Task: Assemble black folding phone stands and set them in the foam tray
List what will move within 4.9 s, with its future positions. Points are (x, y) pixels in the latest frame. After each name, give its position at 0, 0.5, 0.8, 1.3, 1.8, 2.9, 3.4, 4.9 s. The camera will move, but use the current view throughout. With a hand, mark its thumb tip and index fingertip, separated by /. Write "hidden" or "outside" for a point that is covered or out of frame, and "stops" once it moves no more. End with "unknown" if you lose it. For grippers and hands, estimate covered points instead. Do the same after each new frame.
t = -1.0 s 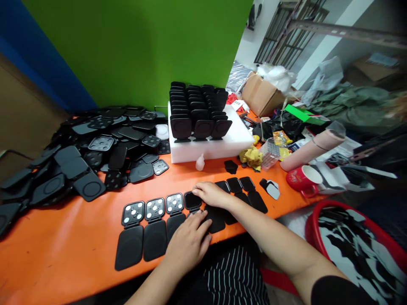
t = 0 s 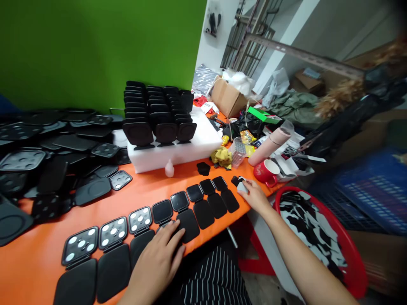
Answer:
black square cover pad: hidden (239, 182) (234, 176) (206, 168) (207, 170) (137, 223) stops
left hand: (182, 249)/(185, 231) (182, 249)/(185, 232) (182, 250)/(185, 232) (179, 253)/(185, 238) (151, 269)/(159, 252) (149, 265)/(156, 246) (150, 264)/(157, 245) (148, 269)/(158, 251)
right hand: (240, 191)/(242, 182) (246, 190)/(245, 185) (239, 173)/(235, 172) (208, 172)/(207, 164) (210, 169)/(210, 166) (137, 214)/(144, 214) (136, 216)/(140, 212) (132, 218)/(143, 210)

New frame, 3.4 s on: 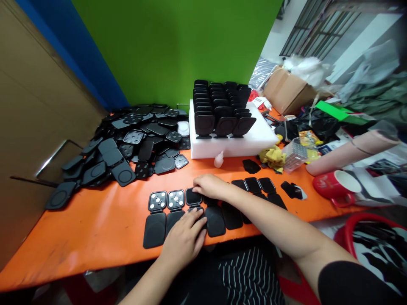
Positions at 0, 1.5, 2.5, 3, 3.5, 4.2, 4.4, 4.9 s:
black folding phone stand: (195, 208) (195, 206) (180, 209) (190, 207) (190, 207) (194, 206) (207, 202) (225, 221)
black folding phone stand: (214, 216) (214, 216) (204, 220) (214, 213) (214, 220) stops
black square cover pad: hidden hidden (201, 200) (210, 195) hidden hidden hidden hidden
left hand: (202, 232)/(207, 219) (200, 235)/(207, 224) (189, 213)/(186, 199) (200, 241)/(205, 223) (198, 239)/(206, 223) (196, 239)/(207, 224) (194, 241)/(207, 227) (192, 238)/(197, 223)
right hand: (192, 191)/(194, 189) (191, 191)/(198, 188) (205, 197)/(201, 192) (220, 187)/(213, 184) (191, 189)/(187, 187) (185, 173)/(191, 188) (212, 162)/(210, 179) (229, 168)/(227, 187)

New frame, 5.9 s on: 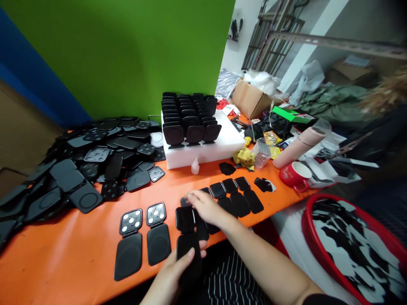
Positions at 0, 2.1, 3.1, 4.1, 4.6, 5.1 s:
black folding phone stand: (188, 240) (234, 73) (224, 100) (219, 109) (219, 109) hidden
black folding phone stand: (197, 219) (225, 100) (224, 110) hidden hidden hidden
black folding phone stand: (211, 219) (211, 219) (211, 219) (207, 208) (213, 186) (224, 148)
black folding phone stand: (249, 196) (249, 196) (249, 196) (249, 196) (244, 119) (217, 114)
left hand: (193, 250)/(200, 242) (240, 70)/(228, 68) (222, 94)/(221, 95) (225, 233)/(230, 209) unknown
right hand: (190, 193)/(185, 198) (216, 106)/(214, 107) (218, 108)/(217, 109) (261, 227)/(244, 202) (253, 117)/(249, 116) (220, 117)/(215, 114)

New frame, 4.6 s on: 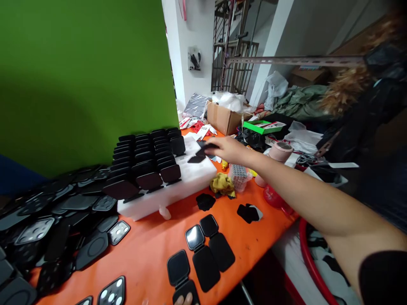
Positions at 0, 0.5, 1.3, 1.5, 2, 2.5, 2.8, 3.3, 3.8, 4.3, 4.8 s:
black folding phone stand: (112, 293) (112, 293) (112, 293) (112, 293) (112, 293) (112, 293) (112, 293) (112, 293) (112, 293) (112, 293) outside
black folding phone stand: (175, 248) (161, 213) (181, 147) (182, 152) (181, 153) (181, 153) hidden hidden hidden hidden hidden
black folding phone stand: (202, 257) (202, 257) (202, 257) (202, 257) (199, 245) (180, 219) (164, 195) (185, 146) (187, 156) (186, 158) (187, 164)
black folding phone stand: (217, 243) (217, 243) (217, 243) (217, 243) (213, 239) (214, 199) (185, 153) (190, 157) hidden hidden hidden
black folding phone stand: (203, 153) (180, 148) (183, 158) hidden hidden hidden hidden hidden hidden hidden hidden
right hand: (207, 153)/(205, 151) (182, 152)/(178, 149) (186, 150)/(183, 148) (186, 155)/(183, 154) (220, 260)/(205, 230) (221, 201)/(213, 197) (185, 151)/(182, 149) (196, 155)/(190, 153) (189, 154)/(185, 153) (195, 167)/(192, 165) (207, 206)/(211, 201)

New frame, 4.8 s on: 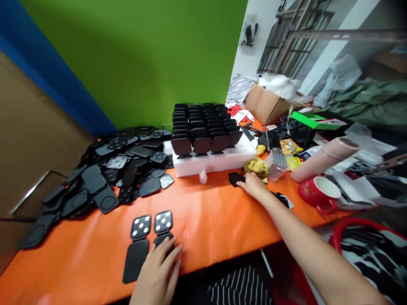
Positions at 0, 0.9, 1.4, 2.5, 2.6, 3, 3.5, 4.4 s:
black folding phone stand: (163, 235) (185, 227) hidden (187, 227) (188, 226) (190, 232) (255, 149) (235, 142)
black square cover pad: (237, 179) (190, 214) (190, 213) (191, 214) (191, 213) (187, 210) hidden hidden
left hand: (177, 264)/(182, 247) (193, 252)/(202, 235) unknown
right hand: (238, 182)/(243, 179) (193, 205)/(195, 209) (192, 204)/(192, 208) (196, 204)/(198, 209) (194, 207)/(197, 209) (204, 234)/(193, 224) (265, 148)/(259, 144) (245, 154)/(247, 143)

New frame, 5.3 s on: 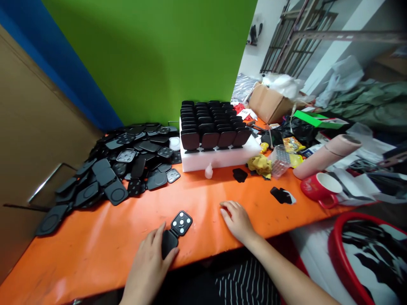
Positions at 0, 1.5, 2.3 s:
black folding phone stand: (174, 235) (168, 229) (169, 234)
left hand: (175, 244)/(166, 223) (168, 209)/(169, 217) (173, 239)/(164, 230)

